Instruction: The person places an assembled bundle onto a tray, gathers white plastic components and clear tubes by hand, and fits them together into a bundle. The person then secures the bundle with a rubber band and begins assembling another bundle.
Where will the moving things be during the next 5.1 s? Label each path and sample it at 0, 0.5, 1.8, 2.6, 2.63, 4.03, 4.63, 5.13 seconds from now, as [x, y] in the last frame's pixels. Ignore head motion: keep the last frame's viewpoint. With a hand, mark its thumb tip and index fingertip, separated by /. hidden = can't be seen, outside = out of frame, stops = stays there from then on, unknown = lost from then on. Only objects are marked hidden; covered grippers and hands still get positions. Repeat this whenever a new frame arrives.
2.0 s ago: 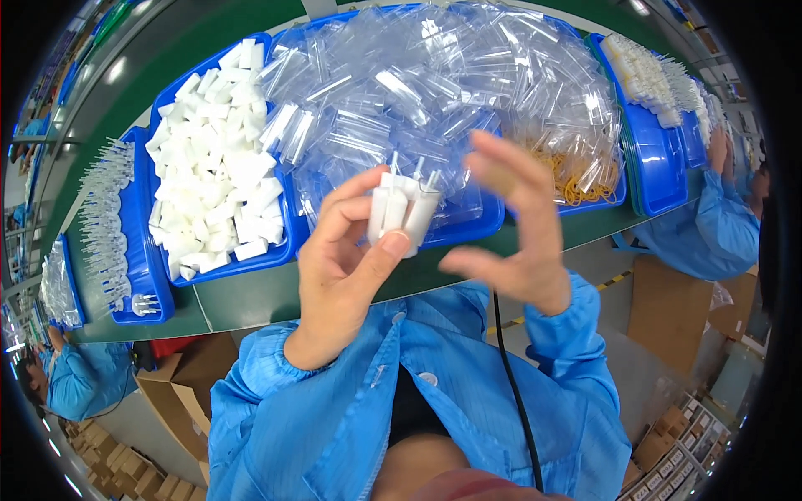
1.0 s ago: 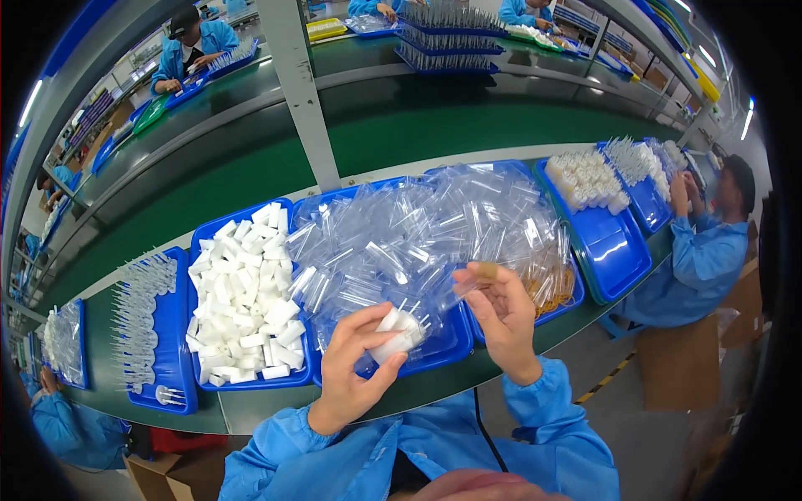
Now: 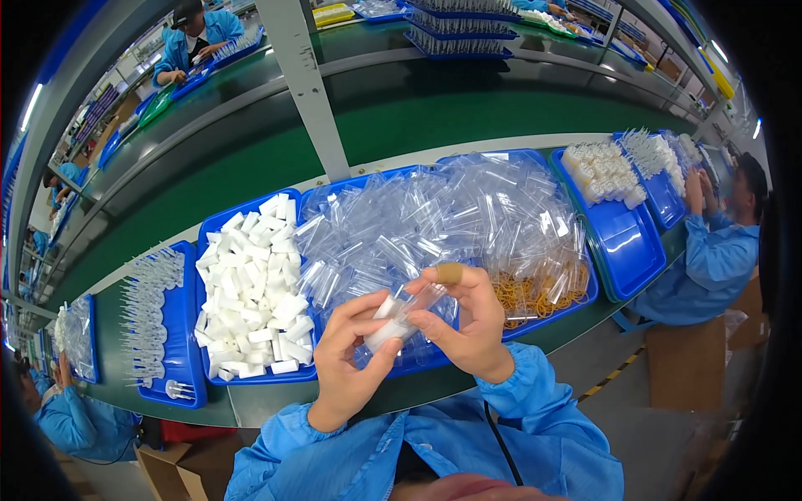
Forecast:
clear plastic tube: [422, 299] [426, 302] [426, 300] [426, 309] [425, 312] [434, 309] [419, 326] hidden
right hand: [414, 316]/[428, 272] [414, 318]/[434, 278] [418, 311]/[438, 279] [418, 321]/[442, 290] [418, 322]/[441, 291] [426, 319]/[448, 286] [417, 338]/[425, 309] [454, 301]/[450, 264]

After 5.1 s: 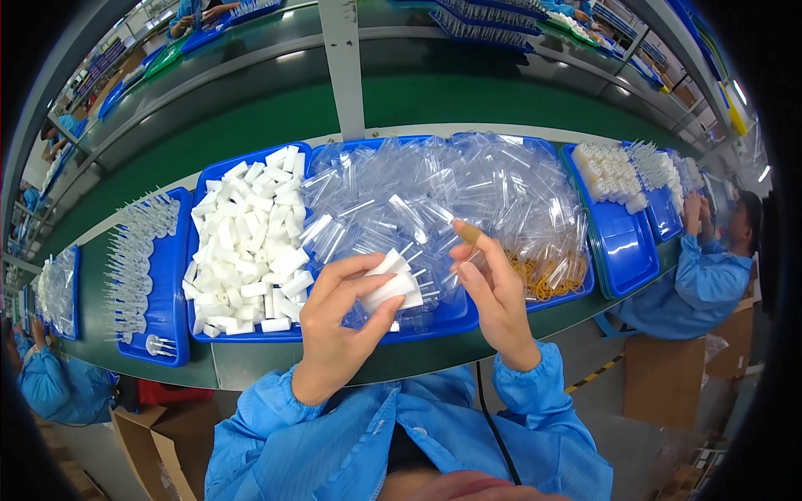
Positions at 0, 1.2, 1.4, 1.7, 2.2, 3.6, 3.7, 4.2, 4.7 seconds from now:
white plastic component bundle: [392, 283] [396, 281] [397, 283] [405, 285] [410, 291] [408, 289] [409, 294] [384, 283] [393, 289]
clear plastic tube: [465, 259] [440, 270] [446, 274] [444, 275] [443, 284] [419, 302] [423, 309] hidden hidden
left hand: [397, 301]/[389, 277] [400, 297]/[394, 277] [404, 299]/[397, 279] [406, 300]/[405, 282] [413, 304]/[415, 289] [387, 318]/[381, 271] [398, 318]/[400, 280] [375, 307]/[371, 273] [386, 311]/[385, 279]
right hand: [463, 265]/[462, 228] [445, 269]/[455, 247] [438, 278]/[456, 257] [442, 280]/[462, 257] [438, 287]/[458, 267] [419, 316]/[435, 279] [420, 326]/[433, 286] [473, 303]/[463, 292] [470, 295]/[464, 276]

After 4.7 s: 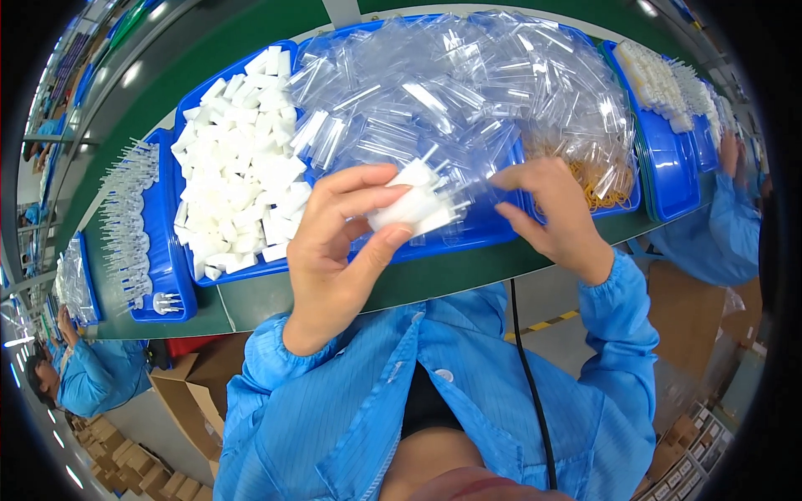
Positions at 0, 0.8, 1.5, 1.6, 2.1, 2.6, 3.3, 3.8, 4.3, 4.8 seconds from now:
white plastic component bundle: [412, 200] [421, 204] [422, 209] [423, 207] [414, 202] [438, 213] [430, 213] [426, 216] [383, 191] [401, 200]
clear plastic tube: [491, 190] [466, 191] [468, 210] [461, 206] [456, 198] [481, 196] [447, 222] [447, 222] hidden hidden
left hand: [405, 230]/[400, 188] [413, 226]/[411, 196] [427, 229]/[422, 211] [430, 234]/[423, 212] [429, 235]/[423, 201] [422, 259]/[413, 216] [428, 256]/[405, 205] [436, 247]/[432, 207] [393, 216]/[380, 184] [408, 222]/[394, 191]
right hand: [508, 204]/[502, 180] [457, 202]/[490, 155] [450, 221]/[479, 182] [453, 217]/[480, 176] [457, 209]/[474, 163] [485, 204]/[497, 153] [458, 235]/[475, 172] [453, 233]/[464, 203] [484, 206]/[498, 190] [484, 214]/[491, 172]

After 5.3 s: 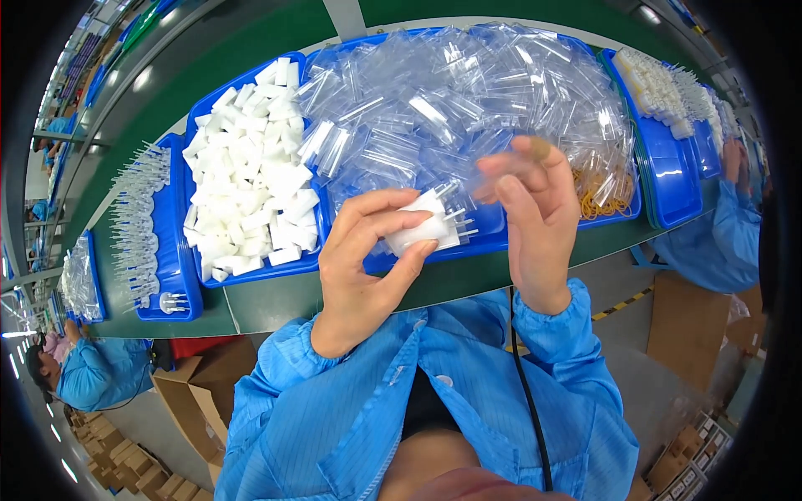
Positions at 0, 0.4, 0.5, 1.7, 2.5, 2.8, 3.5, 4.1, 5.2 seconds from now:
white plastic component bundle: [422, 223] [425, 220] [425, 220] [434, 215] [457, 210] [454, 220] [449, 212] [452, 227] [410, 205]
clear plastic tube: [495, 175] [483, 199] [486, 195] [489, 200] [485, 221] [476, 230] [457, 230] hidden hidden
left hand: [430, 244]/[421, 215] [431, 240]/[421, 212] [426, 236]/[418, 209] [440, 231]/[441, 204] [431, 249]/[423, 218] [438, 260]/[423, 226] [433, 250]/[435, 214] [446, 264]/[435, 228] [420, 232]/[411, 204]
right hand: [501, 182]/[513, 138] [480, 197]/[490, 162] [483, 199]/[494, 166] [482, 209]/[508, 182] [494, 218]/[521, 189] [464, 236]/[498, 193] [466, 240]/[475, 215] [482, 249]/[497, 225] [481, 259]/[475, 231]

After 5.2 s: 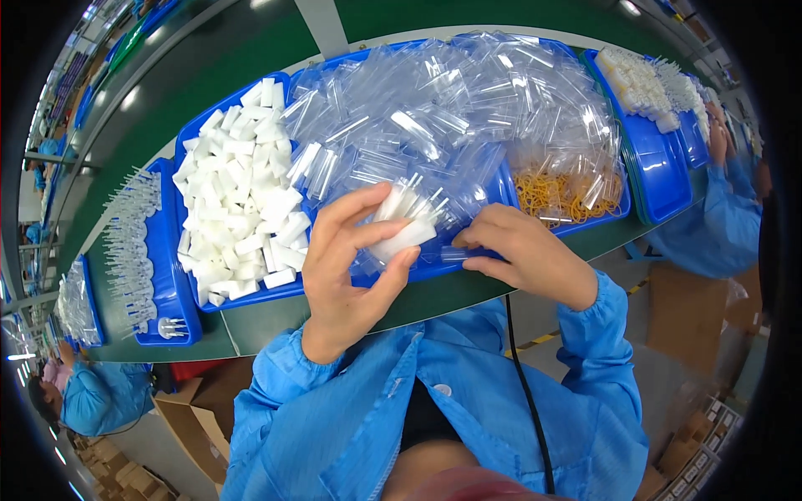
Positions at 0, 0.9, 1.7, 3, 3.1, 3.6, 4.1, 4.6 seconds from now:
white plastic component bundle: [400, 224] [421, 243] [413, 237] [427, 221] [427, 221] [419, 226] [425, 246] [439, 266]
clear plastic tube: [461, 254] [479, 214] [473, 214] [452, 212] [451, 212] [439, 231] hidden hidden
left hand: [412, 250]/[401, 224] [431, 272]/[424, 243] [422, 252]/[411, 228] [406, 250]/[410, 218] [403, 252]/[407, 221] [420, 269]/[398, 214] [435, 262]/[434, 220] [471, 293]/[472, 256]
right hand: [472, 271]/[465, 244] [486, 227]/[503, 164] [457, 234]/[496, 190] [480, 201]/[485, 169] [489, 195]/[494, 163] [456, 221]/[461, 188] [433, 274]/[418, 209] [443, 303]/[444, 247]

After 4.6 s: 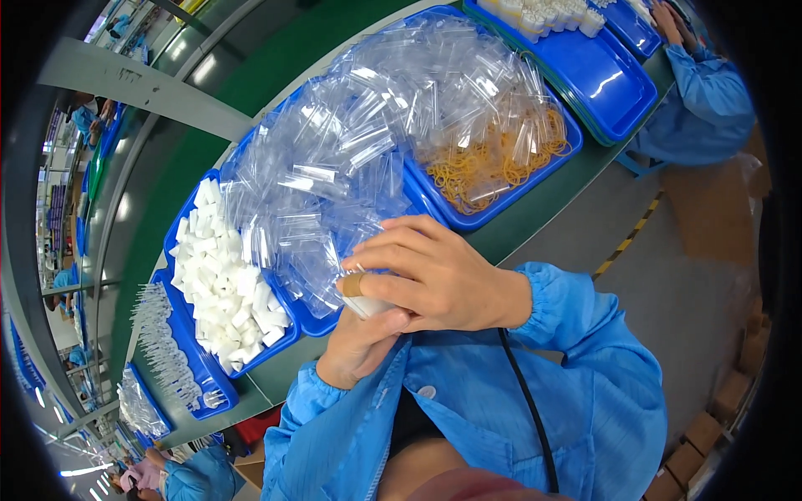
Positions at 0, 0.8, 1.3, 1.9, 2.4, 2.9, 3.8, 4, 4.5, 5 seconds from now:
white plastic component bundle: [365, 294] [348, 262] [388, 293] [364, 334] [314, 312] [345, 300] [367, 288] [374, 260] [373, 275] [373, 278]
yellow rubber band: hidden [393, 241] [365, 286] [363, 272] [344, 347] [321, 311] [348, 299] [361, 251] [364, 265] [364, 260]
left hand: [401, 309]/[405, 269] [404, 245]/[375, 242] [414, 308]/[399, 288] [409, 338]/[371, 300] [365, 338]/[350, 296] [396, 290]/[313, 225] [421, 296]/[333, 214] [404, 295]/[334, 218] [382, 313]/[347, 239] [371, 310]/[355, 246]
right hand: [390, 322]/[349, 282] [411, 230]/[414, 223] [386, 330]/[340, 258] [343, 238]/[339, 151] [419, 379]/[399, 367] [392, 333]/[343, 204] [384, 320]/[347, 258] [397, 288]/[366, 238] [403, 291]/[373, 231] [384, 315]/[366, 230]

